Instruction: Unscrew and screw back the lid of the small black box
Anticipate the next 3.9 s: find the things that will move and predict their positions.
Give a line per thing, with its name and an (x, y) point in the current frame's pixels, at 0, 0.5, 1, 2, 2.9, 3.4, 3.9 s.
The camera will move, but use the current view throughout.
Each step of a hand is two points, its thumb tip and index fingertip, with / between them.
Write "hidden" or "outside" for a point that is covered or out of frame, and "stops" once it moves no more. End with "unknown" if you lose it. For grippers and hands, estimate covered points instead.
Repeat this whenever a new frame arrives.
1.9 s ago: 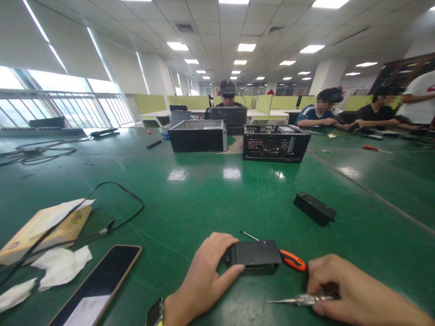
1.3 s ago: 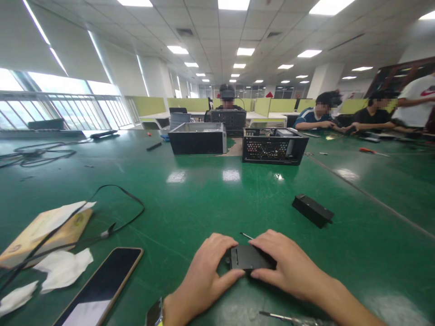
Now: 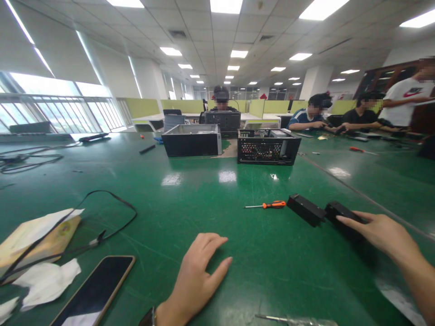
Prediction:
small black box: (306, 210) (308, 210) (235, 265) stops
orange and black screwdriver: (270, 205) (270, 205) (270, 205) (264, 208) (261, 219) (259, 219) (258, 217)
left hand: (227, 257)/(229, 242) (228, 258)/(230, 243) (240, 280)/(235, 246) (239, 281)/(238, 255) stops

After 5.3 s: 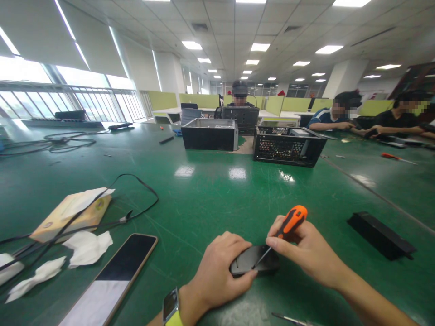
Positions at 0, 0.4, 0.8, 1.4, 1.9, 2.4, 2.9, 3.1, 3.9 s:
small black box: (254, 261) (254, 261) (255, 260) (255, 260) (256, 260) (258, 260) (256, 255) (257, 260) (325, 207)
orange and black screwdriver: (284, 231) (282, 240) (284, 234) (291, 254) stops
clear-handled tester screwdriver: (297, 321) (297, 321) (297, 321) (297, 321) (314, 276) (307, 265) (321, 247) (347, 263) (347, 263)
left hand: (254, 274)/(257, 252) (254, 275)/(256, 251) (253, 273)/(256, 251) (255, 272)/(255, 250) (254, 270)/(255, 249) (253, 269)/(255, 250) (251, 264)/(255, 245) (252, 269)/(256, 249) (247, 254)/(247, 231)
right hand: (267, 239)/(271, 245) (269, 253)/(266, 236) (270, 242)/(272, 242) (292, 277)/(303, 273) (303, 280)/(310, 291) (285, 266)/(283, 269) (300, 244)/(302, 251) (276, 273)/(272, 233) (323, 210)/(331, 209)

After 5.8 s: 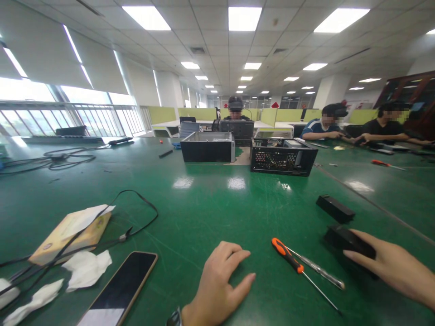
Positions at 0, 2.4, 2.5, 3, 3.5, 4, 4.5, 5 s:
small black box: (351, 246) (259, 277) stops
orange and black screwdriver: (294, 264) (294, 264) (290, 256) (309, 237) (307, 241) (293, 235) (284, 230) (288, 233)
left hand: (250, 275)/(252, 256) (256, 289)/(254, 268) stops
right hand: (347, 245)/(340, 232) (304, 265)/(297, 254) (288, 248)/(288, 255) (303, 241)/(296, 240) (309, 240)/(306, 233) (283, 240)/(290, 217) (275, 235)/(285, 233) (280, 230)/(298, 229)

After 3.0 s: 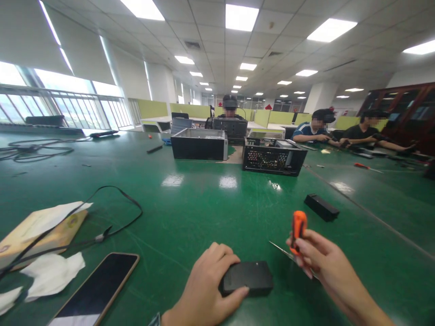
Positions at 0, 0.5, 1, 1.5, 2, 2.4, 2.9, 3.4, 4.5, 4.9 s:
small black box: (247, 277) (247, 278) (246, 278) (247, 279) (247, 278) (247, 278) (246, 278) (246, 279) (255, 280) (260, 279)
orange and black screwdriver: (298, 235) (296, 239) (282, 234) (273, 229) (277, 231) (271, 246) (272, 259) (276, 256) (276, 267) (276, 267)
clear-handled tester screwdriver: (294, 258) (294, 258) (294, 258) (294, 258) (294, 258) (294, 258) (294, 258) (294, 258) (294, 258) (300, 269)
left hand: (243, 289)/(243, 269) (244, 290)/(244, 271) (244, 291)/(243, 271) (242, 291)/(244, 268) (241, 291)/(244, 269) (241, 293)/(244, 270) (240, 293)/(244, 271) (240, 292)/(244, 272) (250, 294)/(242, 274) (250, 282)/(243, 273)
right hand: (292, 239)/(285, 238) (298, 238)/(294, 231) (272, 238)/(280, 215) (265, 233)/(275, 231) (269, 228)/(288, 227) (271, 228)/(276, 235) (276, 255)/(280, 254) (283, 251)/(276, 244) (295, 258)/(296, 251) (300, 264)/(297, 255)

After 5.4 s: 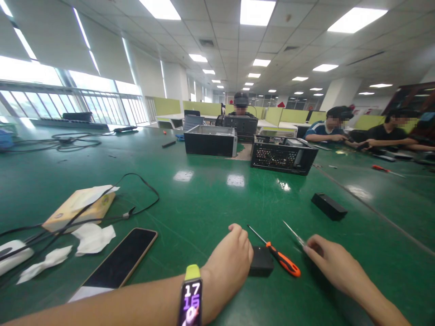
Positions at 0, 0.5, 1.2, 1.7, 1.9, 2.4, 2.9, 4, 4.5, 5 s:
small black box: (261, 261) (254, 259) (253, 256) (254, 254) (253, 251) (254, 254) (258, 255) (340, 220) stops
small black box: (329, 206) (329, 206) (329, 206) (329, 206) (329, 206) (329, 206) (329, 206) (325, 204) (246, 247) (245, 251)
orange and black screwdriver: (277, 254) (277, 254) (277, 254) (277, 254) (277, 254) (277, 254) (277, 254) (277, 254) (277, 254) (287, 233)
clear-handled tester screwdriver: (301, 242) (311, 263) (305, 256) (298, 258) (284, 266) (290, 289) (282, 285) stops
left hand: (245, 265)/(245, 248) (250, 265)/(246, 255) (250, 263)/(248, 252) (250, 265)/(247, 253) (250, 265)/(247, 251) (250, 268)/(247, 250) (251, 270)/(249, 252) (239, 250)/(240, 232) (241, 261)/(238, 228) (240, 258)/(239, 243)
right hand: (304, 246)/(306, 253) (308, 263)/(305, 273) (302, 262)/(298, 271) (290, 269)/(291, 276) (280, 283)/(280, 289) (294, 312)/(289, 308) (258, 273)/(255, 244) (327, 205)/(336, 207) (254, 265)/(245, 240) (296, 236)/(294, 238)

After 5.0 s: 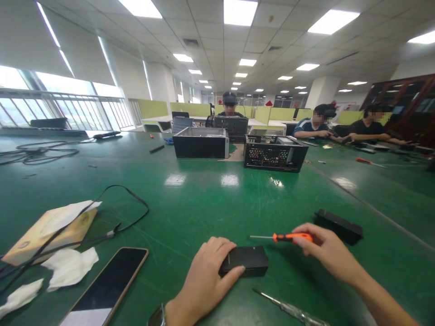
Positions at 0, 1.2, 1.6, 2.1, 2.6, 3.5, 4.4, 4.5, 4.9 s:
orange and black screwdriver: (286, 237) (275, 227) (272, 237) (271, 239) (284, 220) (283, 246) stops
clear-handled tester screwdriver: (292, 311) (292, 311) (292, 311) (292, 311) (292, 311) (283, 310) (269, 300) (269, 300) (269, 318)
right hand: (295, 239)/(293, 241) (269, 216)/(266, 214) (271, 218)/(276, 228) (269, 222)/(273, 229) (285, 214)/(289, 220) (299, 323)/(305, 323) (267, 309)/(284, 317) (264, 308)/(281, 318) outside

